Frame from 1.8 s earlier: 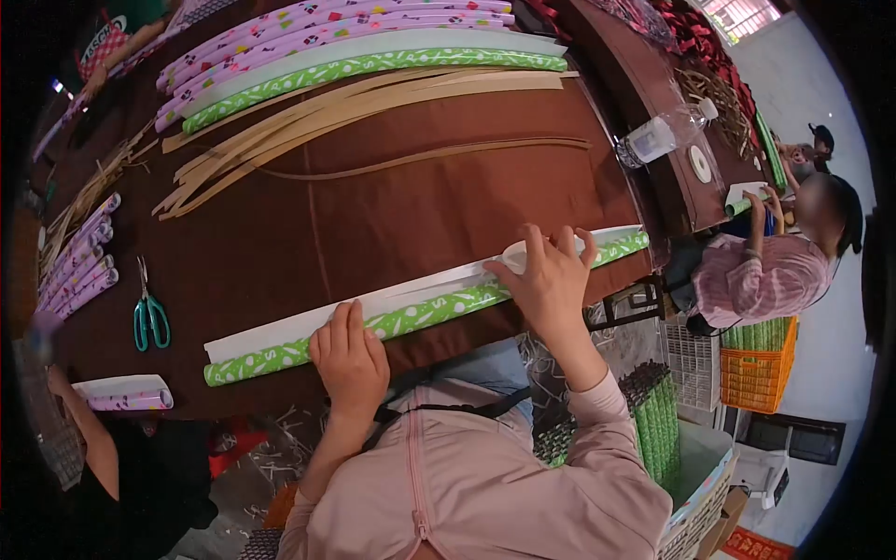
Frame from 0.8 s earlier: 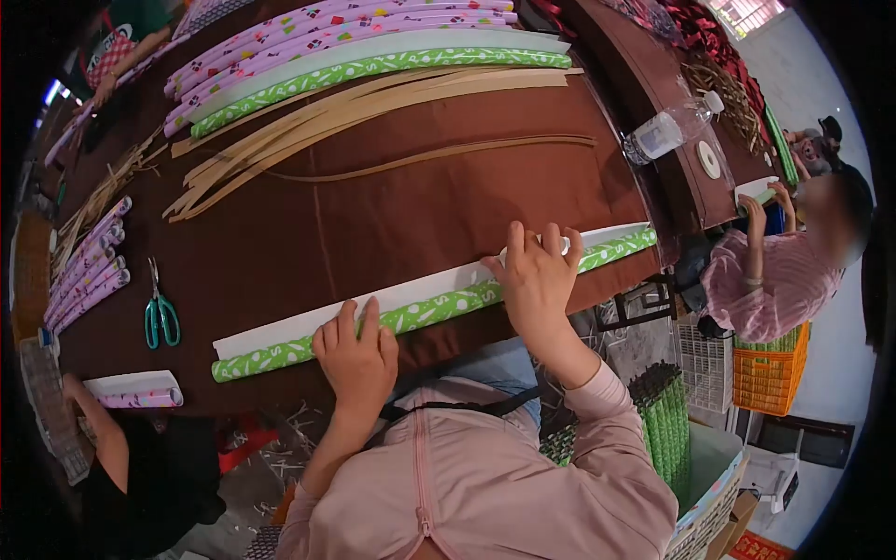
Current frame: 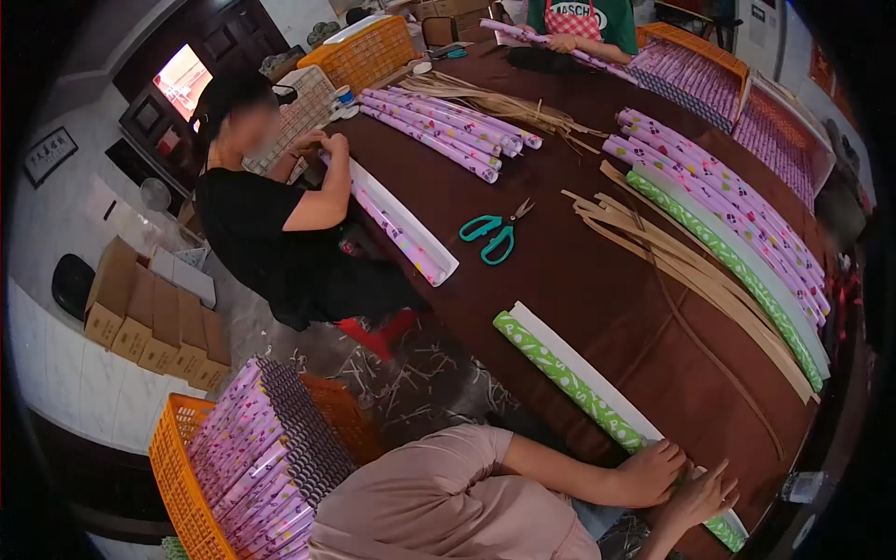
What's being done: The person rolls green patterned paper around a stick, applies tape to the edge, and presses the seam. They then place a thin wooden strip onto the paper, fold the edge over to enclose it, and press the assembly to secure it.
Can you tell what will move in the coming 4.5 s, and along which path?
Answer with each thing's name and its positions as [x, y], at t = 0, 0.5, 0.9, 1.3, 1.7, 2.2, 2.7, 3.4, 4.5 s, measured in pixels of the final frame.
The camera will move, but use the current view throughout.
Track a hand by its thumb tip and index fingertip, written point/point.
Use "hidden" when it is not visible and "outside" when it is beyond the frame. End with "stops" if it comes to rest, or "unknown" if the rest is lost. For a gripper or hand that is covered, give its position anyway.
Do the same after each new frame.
green patterned paper roll: [630, 431] [666, 465] [646, 459] [646, 460] [655, 463] [644, 456] [648, 460] [657, 469] [650, 474]
white tape roll: [697, 476] [713, 485] [703, 479] [694, 472] [700, 476] [695, 473] [735, 524] [736, 525] [732, 518]
left hand: [667, 495]/[668, 469] [638, 467]/[660, 449] [615, 452]/[635, 437] [625, 455]/[644, 440] [645, 484]/[666, 464] [637, 480]/[658, 460] [638, 479]/[660, 459] [638, 477]/[660, 458] [682, 523]/[695, 501]
right hand: [699, 467]/[731, 461] [691, 463]/[716, 465] [679, 462]/[709, 457] [675, 458]/[696, 457] [675, 456]/[699, 458] [673, 462]/[708, 456] [717, 505]/[741, 506] [711, 499]/[744, 493] [708, 499]/[740, 490]

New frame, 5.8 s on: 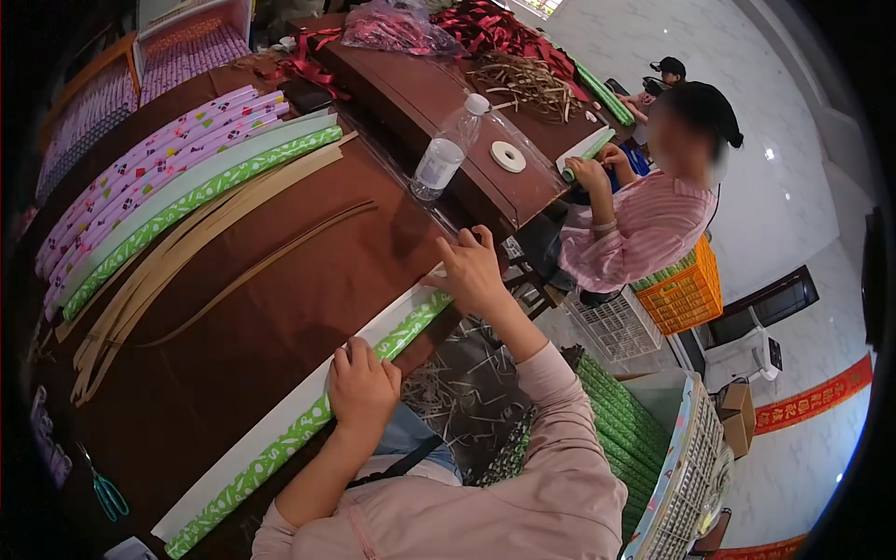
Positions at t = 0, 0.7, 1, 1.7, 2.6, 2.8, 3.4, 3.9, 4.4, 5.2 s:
green patterned paper roll: [316, 409] [312, 390] [310, 392] [320, 382] [306, 395] [308, 392] [319, 376] [315, 378] [318, 383] [292, 419]
white tape roll: [469, 249] [464, 249] [477, 248] [478, 238] [452, 241] [452, 241] [456, 240] [456, 240] [456, 241] [451, 253]
left hand: [384, 363]/[361, 345] [423, 304]/[412, 297] [425, 308]/[413, 297] [422, 308]/[414, 300] [430, 274]/[428, 275] [430, 274]/[425, 275] [429, 274]/[425, 276] [431, 274]/[425, 274] [434, 276]/[426, 270] [441, 356]/[422, 335]
right hand: [427, 279]/[440, 245] [429, 280]/[438, 245] [439, 281]/[448, 248] [444, 267]/[456, 239] [450, 271]/[448, 251] [448, 277]/[442, 266] [445, 280]/[449, 274] [443, 272]/[440, 261] [443, 262]/[429, 229] [390, 375]/[379, 355]

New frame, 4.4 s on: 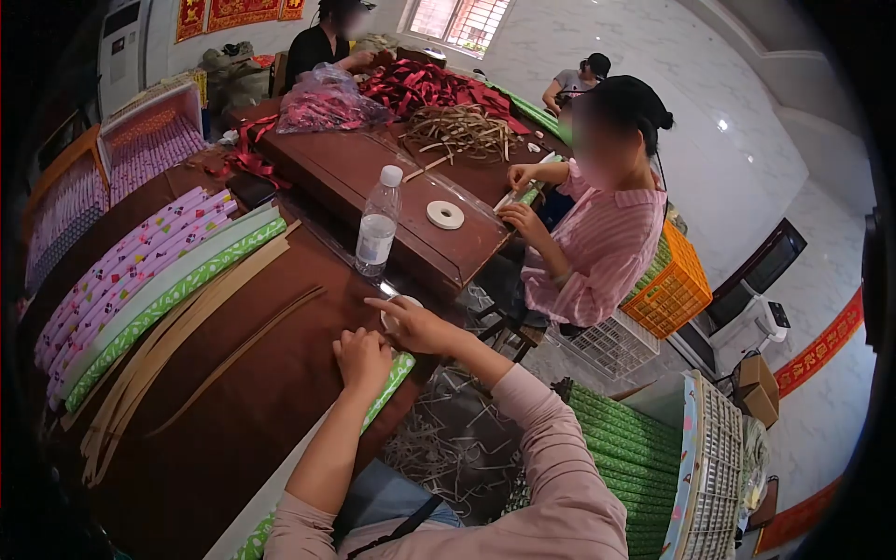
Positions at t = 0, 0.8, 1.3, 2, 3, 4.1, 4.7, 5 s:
green patterned paper roll: [298, 462] [288, 484] [267, 493] [268, 502] [289, 479] [278, 486] [264, 497] [253, 510]
white tape roll: [400, 312] [396, 326] [396, 326] [396, 326] [399, 320] [301, 282] stops
left hand: [388, 348]/[381, 344] [385, 428]/[363, 412] outside outside/[201, 552] outside/[201, 550] outside/[213, 541] outside/[216, 550] outside/[216, 555]
right hand: [393, 334]/[371, 306] [359, 447]/[346, 431] [356, 435]/[349, 411] unknown

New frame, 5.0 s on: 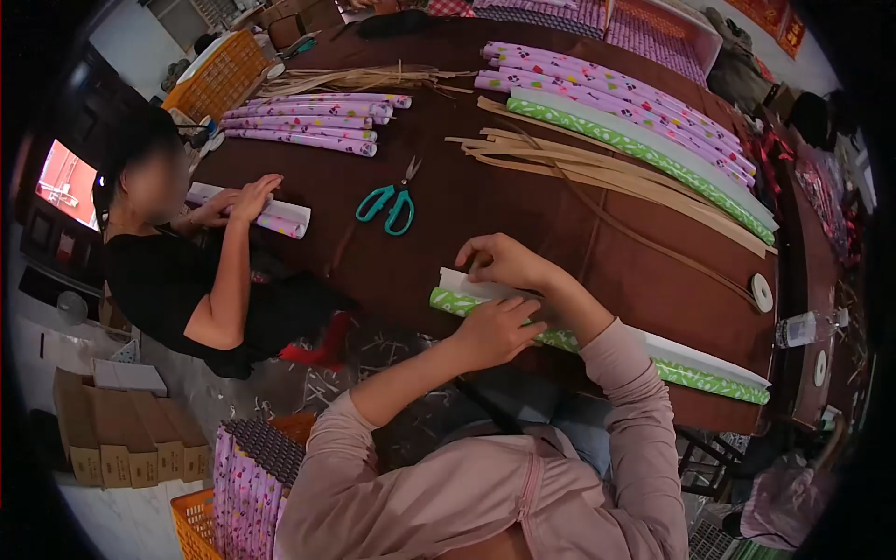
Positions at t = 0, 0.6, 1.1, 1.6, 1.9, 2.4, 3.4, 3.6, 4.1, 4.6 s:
green patterned paper roll: [599, 343] [622, 350] [624, 347] [624, 347] [626, 345] [625, 346] [627, 346] [624, 347] [625, 350] [659, 366]
white tape backing strip: hidden hidden hidden hidden [457, 258] [456, 257] [472, 244] [527, 268] [774, 299] hidden
left hand: [532, 345]/[541, 323] [448, 281]/[431, 249] [439, 278]/[418, 241] [443, 280]/[421, 241] [433, 274]/[420, 237] [437, 265]/[427, 240] [472, 282]/[467, 264] [559, 353]/[560, 325] [577, 358]/[595, 336] [579, 355]/[595, 333]
right hand: [471, 277]/[461, 267] [469, 281]/[463, 275] [457, 282]/[458, 277] [455, 275]/[455, 270] [464, 259]/[464, 253] [462, 259]/[465, 253] [474, 242]/[479, 241] [508, 211]/[509, 211] unknown

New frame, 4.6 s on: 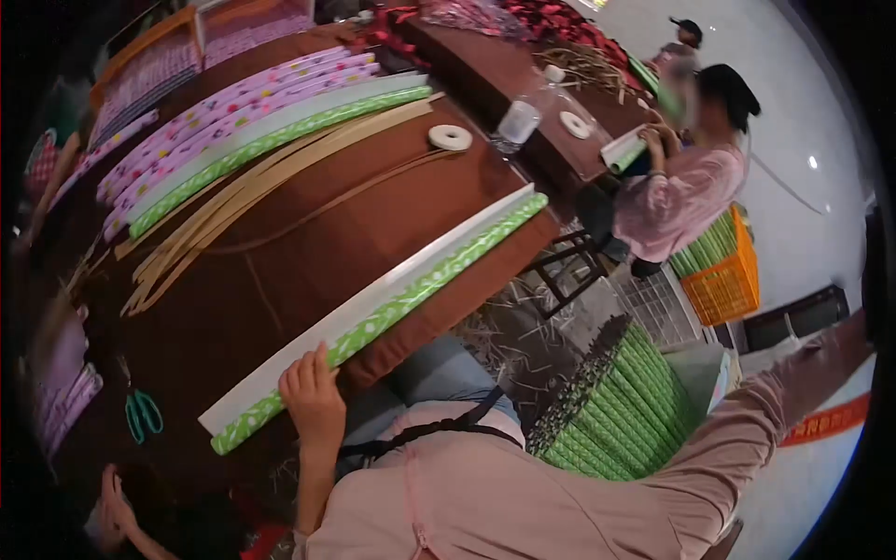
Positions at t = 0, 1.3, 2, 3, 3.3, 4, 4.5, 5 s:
green patterned paper roll: [399, 301] [414, 291] [352, 333] [351, 330] [355, 329] [352, 329] [352, 324] [396, 295]
thin tan wooden strip: hidden hidden hidden [308, 182] outside [359, 359] [341, 391] [369, 368]
left hand: [332, 370]/[320, 344] [313, 386]/[307, 356] [317, 381]/[307, 352] [326, 377]/[310, 355] [327, 378]/[309, 354] [337, 384]/[312, 356] [315, 374]/[310, 358] [314, 388]/[301, 363]

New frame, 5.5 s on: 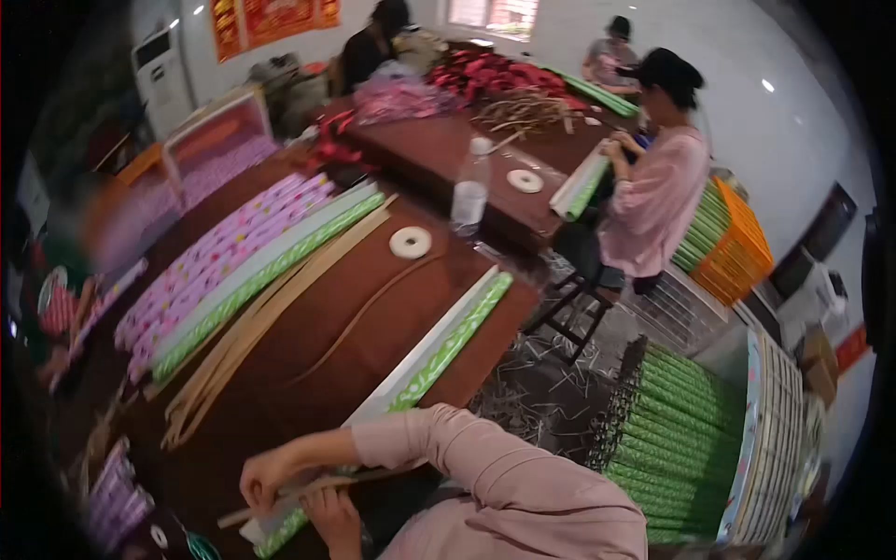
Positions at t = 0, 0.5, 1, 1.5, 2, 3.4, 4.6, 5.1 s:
green patterned paper roll: [389, 406] [328, 475] [336, 461] [342, 460] [345, 456] [344, 459] [357, 446] [358, 443]
thin tan wooden strip: [361, 476] [302, 496] [309, 500] [310, 498] [270, 518] [324, 471] [315, 467] [315, 465]
left hand: [340, 491]/[326, 475] [285, 529]/[268, 525] [287, 532]/[269, 528] [273, 537]/[260, 536] [275, 536]/[260, 534] [272, 535]/[256, 528] [270, 535]/[255, 529] [290, 515]/[271, 507]
right hand: [266, 512]/[258, 511] [248, 507]/[251, 510] [255, 522]/[258, 517] [261, 519]/[263, 515] [264, 519]/[264, 514] [301, 489]/[309, 476] [317, 472]/[324, 455] [318, 473]/[324, 448]

